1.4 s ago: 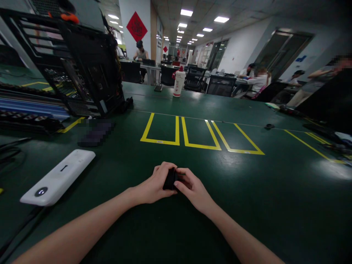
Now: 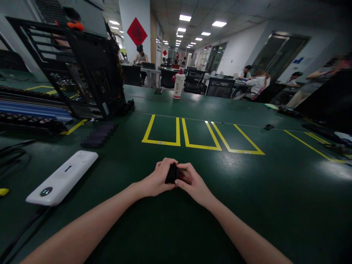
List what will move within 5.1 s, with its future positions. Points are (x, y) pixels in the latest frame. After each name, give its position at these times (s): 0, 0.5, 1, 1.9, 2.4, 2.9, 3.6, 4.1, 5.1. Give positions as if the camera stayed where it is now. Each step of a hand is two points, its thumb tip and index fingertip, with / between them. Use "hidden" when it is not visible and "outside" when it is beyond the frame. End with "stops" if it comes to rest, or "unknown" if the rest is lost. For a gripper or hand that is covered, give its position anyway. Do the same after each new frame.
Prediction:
small black box: (172, 174) (173, 173) (175, 166) stops
left hand: (175, 186)/(180, 165) (177, 184)/(179, 163) (180, 177)/(183, 157) stops
right hand: (177, 183)/(177, 169) (179, 175)/(178, 167) (181, 172)/(179, 163) (181, 170)/(178, 160) (182, 170)/(180, 161) (182, 169)/(180, 163) (182, 167)/(180, 160) (182, 171)/(182, 160) (181, 167)/(179, 161)

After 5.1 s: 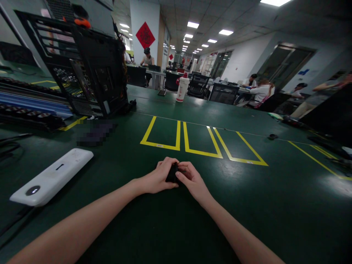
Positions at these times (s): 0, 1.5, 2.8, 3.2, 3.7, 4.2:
right hand: (178, 173)/(177, 167) (179, 176)/(179, 170) (178, 177)/(179, 171) (178, 181)/(178, 170) (179, 176)/(178, 171) (177, 181)/(177, 171)

